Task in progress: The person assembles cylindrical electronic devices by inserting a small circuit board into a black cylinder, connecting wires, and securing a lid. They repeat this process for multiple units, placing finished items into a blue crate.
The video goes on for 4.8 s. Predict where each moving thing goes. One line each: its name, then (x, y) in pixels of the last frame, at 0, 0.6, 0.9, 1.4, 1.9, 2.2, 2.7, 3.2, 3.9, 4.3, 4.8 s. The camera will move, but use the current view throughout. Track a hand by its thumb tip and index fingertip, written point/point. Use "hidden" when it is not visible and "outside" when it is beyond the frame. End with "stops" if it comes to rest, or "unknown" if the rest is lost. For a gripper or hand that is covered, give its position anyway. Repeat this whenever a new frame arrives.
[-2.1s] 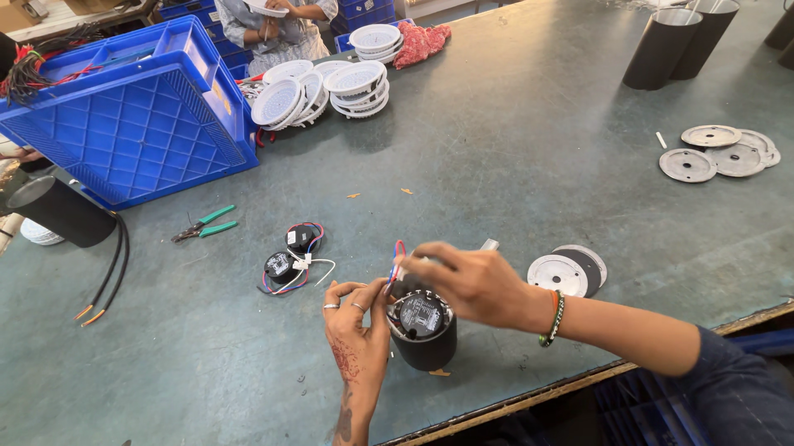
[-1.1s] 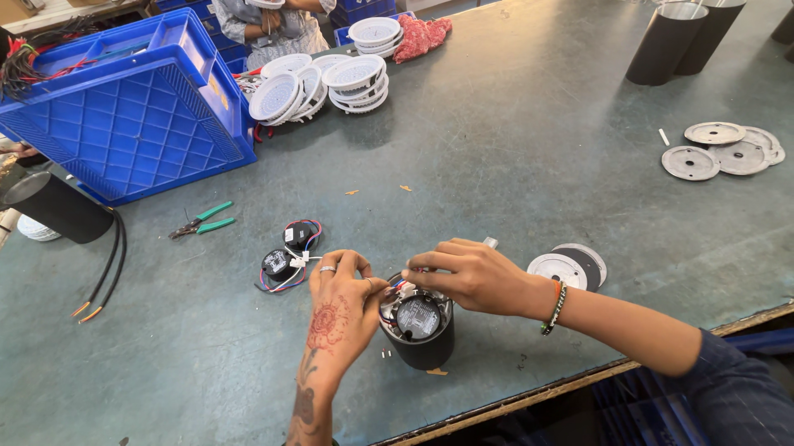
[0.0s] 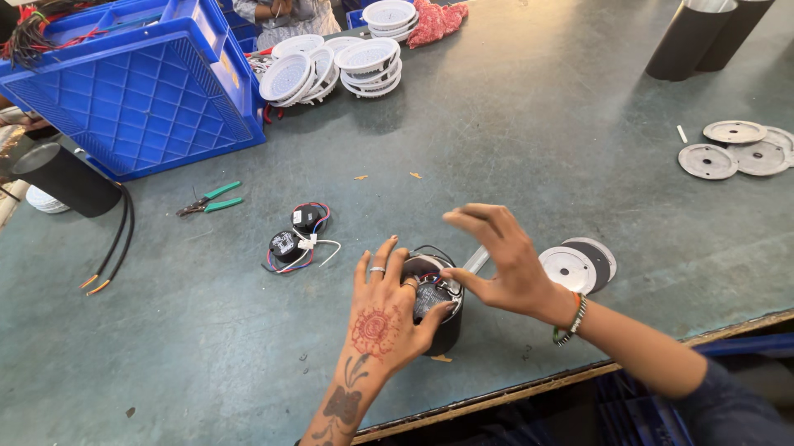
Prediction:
round black lid with white underside: (567, 270) (567, 270) (567, 270) (567, 270) (567, 270) (567, 270) (567, 270) (541, 264) (507, 275) (487, 252) (443, 268)
left hand: (444, 305)/(415, 279) (464, 314)/(414, 268) (425, 304)/(403, 266) (418, 280)/(406, 242) (382, 252)/(384, 245) (385, 258)/(389, 245) (408, 246)/(421, 249) (441, 260)/(448, 265) (458, 268)/(465, 272) (470, 275)/(474, 281) (427, 274)/(422, 254)
right hand: (444, 277)/(445, 229) (411, 262)/(415, 257) (401, 263)/(401, 258) (411, 252)/(411, 253) (412, 269)/(406, 270) (409, 264)/(402, 261) (502, 291)/(492, 254) (542, 296)/(538, 244) (513, 310)/(490, 250) (526, 248)/(463, 242) (449, 322)/(459, 203)

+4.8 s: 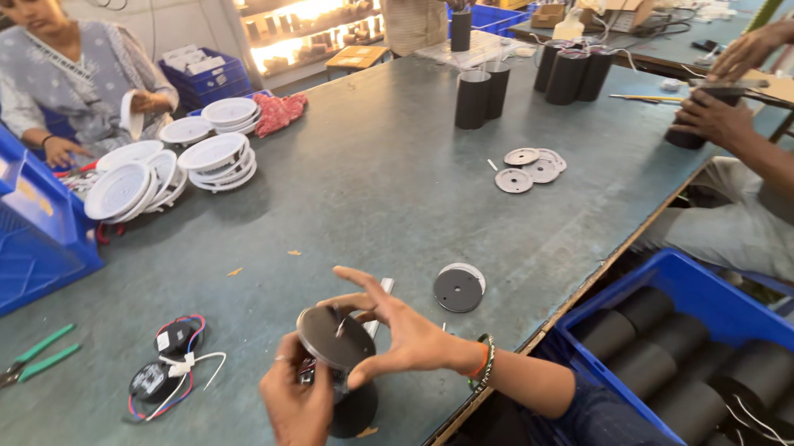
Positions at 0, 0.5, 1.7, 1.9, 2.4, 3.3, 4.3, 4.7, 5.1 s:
round black lid with white underside: (336, 337) (336, 359) (326, 360) (329, 346) (340, 316) (329, 360) (324, 361) (325, 363) (330, 364)
left hand: (329, 348)/(318, 330) (328, 362)/(299, 327) (244, 372)/(253, 344) (299, 362)/(297, 319) (333, 350)/(334, 330) (279, 365)/(268, 325) (234, 362)/(214, 359) (276, 360)/(259, 354) (252, 369)/(237, 355)
right hand: (356, 388)/(336, 269) (357, 418)/(333, 274) (351, 408)/(308, 321) (356, 391)/(317, 294) (365, 355)/(330, 276) (349, 407)/(308, 317) (363, 390)/(302, 345) (358, 393)/(290, 368) (361, 386)/(295, 376)

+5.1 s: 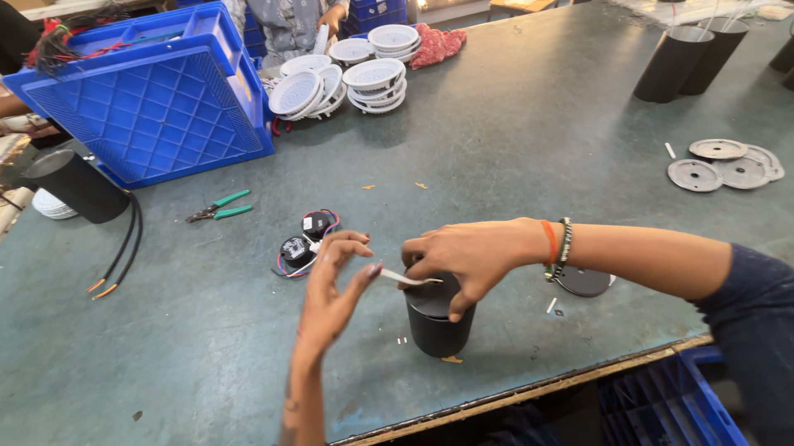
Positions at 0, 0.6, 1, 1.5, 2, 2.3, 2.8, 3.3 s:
left hand: (373, 269)/(364, 254) (477, 340)/(410, 282) (480, 336)/(415, 286) (482, 337)/(415, 280) (478, 336)/(418, 279) (469, 341)/(412, 287) (476, 340)/(414, 287) (478, 341)/(415, 285)
right hand: (459, 320)/(405, 288) (454, 307)/(408, 287) (457, 316)/(405, 290) (468, 322)/(415, 297) (472, 327)/(409, 281) (471, 324)/(403, 296) (481, 315)/(409, 304) (440, 324)/(448, 267)

